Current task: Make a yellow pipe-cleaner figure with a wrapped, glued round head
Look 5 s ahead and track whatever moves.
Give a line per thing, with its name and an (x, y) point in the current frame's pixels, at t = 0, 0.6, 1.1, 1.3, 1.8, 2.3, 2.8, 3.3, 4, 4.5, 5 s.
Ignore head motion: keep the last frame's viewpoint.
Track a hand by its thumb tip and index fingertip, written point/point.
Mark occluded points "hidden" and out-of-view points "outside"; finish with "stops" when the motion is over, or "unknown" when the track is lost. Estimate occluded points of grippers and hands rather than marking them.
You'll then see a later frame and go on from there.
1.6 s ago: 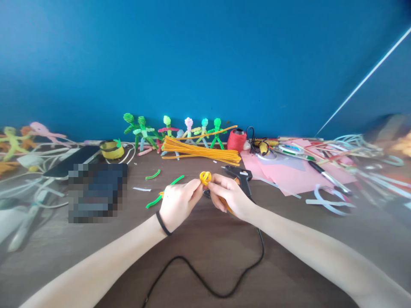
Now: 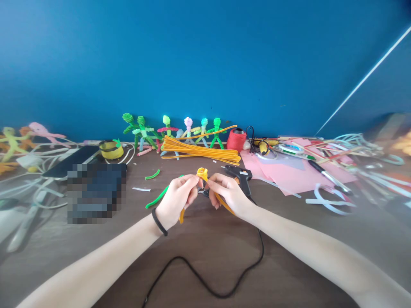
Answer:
yellow pipe-cleaner figure: (202, 175) (205, 176) (200, 184) (198, 192) (202, 195) (205, 196) (206, 196) (207, 197) (208, 200) stops
left hand: (198, 178)/(201, 190) (200, 179)/(204, 190) (201, 181)/(200, 177) (203, 181)/(204, 180) (202, 182)/(199, 184) (203, 183)/(200, 185) (201, 184)/(200, 184) (201, 185)/(201, 185) (206, 189)/(203, 188) stops
right hand: (208, 181)/(208, 188) (209, 182)/(210, 180) (209, 182)/(209, 183) (209, 182)/(207, 184) (208, 184)/(208, 185) (209, 184)/(209, 186) (209, 185)/(208, 185) (209, 184)/(207, 183) (213, 177)/(216, 177) (208, 185)/(210, 187) (208, 187)/(209, 189)

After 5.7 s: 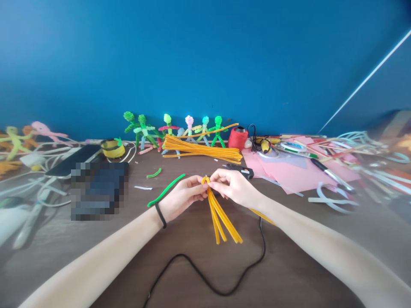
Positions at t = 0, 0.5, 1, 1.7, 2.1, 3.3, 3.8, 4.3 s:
yellow pipe-cleaner figure: (211, 198) (206, 195) (205, 195) (203, 190) (204, 197) (195, 192) stops
black hot glue gun: (245, 173) (245, 173) (245, 173) (245, 173) (241, 172) (217, 169) stops
left hand: (208, 187)/(208, 187) (203, 183)/(200, 182) (201, 184)/(198, 182) (203, 184)/(199, 184) (200, 186)/(199, 179) (192, 176)/(191, 173) stops
right hand: (210, 185)/(212, 187) (214, 174)/(218, 180) (224, 178)/(229, 192) (199, 210)/(207, 217) (235, 174)/(253, 183) (223, 183)/(215, 181) (216, 182)/(214, 184) (217, 182)/(218, 188)

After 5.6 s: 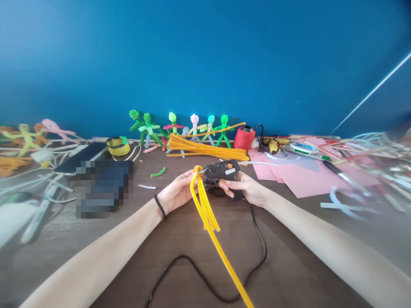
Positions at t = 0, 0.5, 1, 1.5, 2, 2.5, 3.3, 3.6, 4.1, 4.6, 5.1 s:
black hot glue gun: (226, 171) (226, 171) (226, 170) (226, 169) (233, 162) (233, 166) (226, 172) stops
left hand: (198, 176)/(201, 174) (199, 177)/(202, 173) (198, 177)/(201, 172) (198, 177)/(200, 173) (197, 177)/(200, 173) (197, 177)/(200, 173) (201, 178)/(203, 175) (205, 183)/(203, 182) (204, 183)/(204, 180) (203, 184)/(206, 181) (203, 188)/(208, 184)
right hand: (224, 185)/(225, 188) (224, 184)/(225, 188) (225, 183)/(222, 187) (226, 178)/(220, 181) (230, 164)/(229, 174) (232, 161)/(232, 178) (228, 166)/(233, 179) (206, 196)/(216, 200) (218, 187)/(218, 190) (215, 182)/(215, 183) (213, 185)/(212, 185)

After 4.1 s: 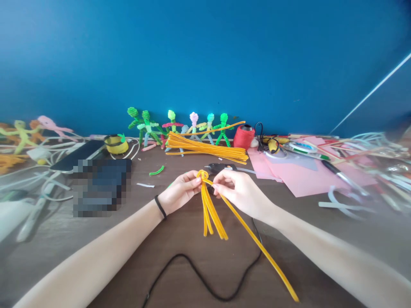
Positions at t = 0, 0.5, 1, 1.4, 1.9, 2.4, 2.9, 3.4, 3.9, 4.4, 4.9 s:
yellow pipe-cleaner figure: (206, 196) (205, 198) (202, 201) (202, 202) (201, 203) (202, 203) (203, 201) (207, 201) (205, 202) (209, 198) (212, 199)
left hand: (203, 182)/(202, 179) (201, 182)/(205, 179) (202, 186)/(207, 182) (202, 188)/(208, 185) (202, 191)/(208, 189) (204, 191)/(208, 189) (203, 188)/(209, 185) (203, 181)/(207, 184) (206, 181)/(207, 187) (208, 182)/(208, 181) (211, 186)/(208, 188)
right hand: (217, 186)/(217, 188) (213, 180)/(214, 182) (212, 183)/(210, 183) (212, 184)/(210, 186) (209, 191)/(211, 190) (209, 188)/(211, 189) (210, 185)/(210, 186) (211, 185)/(211, 186) (210, 187)/(210, 188) (214, 183)/(214, 185) (214, 186)/(213, 188)

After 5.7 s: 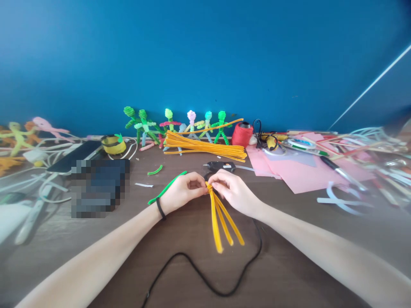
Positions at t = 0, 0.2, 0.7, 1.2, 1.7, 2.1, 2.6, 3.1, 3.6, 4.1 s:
left hand: (211, 191)/(206, 189) (212, 191)/(206, 190) (209, 187)/(206, 187) (208, 185)/(203, 181) (204, 180)/(203, 175) (201, 177)/(199, 180) (201, 177)/(199, 178) (197, 174)/(195, 186) (200, 180)/(203, 179) (205, 184)/(207, 186)

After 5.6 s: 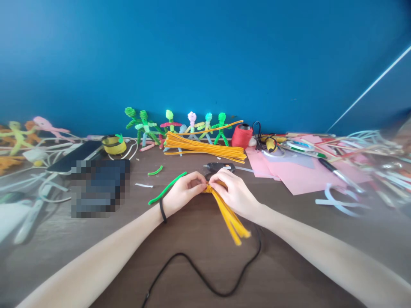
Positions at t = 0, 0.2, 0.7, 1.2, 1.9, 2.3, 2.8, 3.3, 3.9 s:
yellow pipe-cleaner figure: (218, 199) (218, 201) (214, 201) (212, 199) stops
right hand: (214, 184)/(212, 187) (213, 185)/(212, 188) (211, 186)/(211, 187) (212, 183)/(215, 185) (213, 187)/(211, 188) (211, 188)/(212, 190) (213, 188)/(211, 189) (213, 187)/(212, 185) (222, 174)/(215, 175)

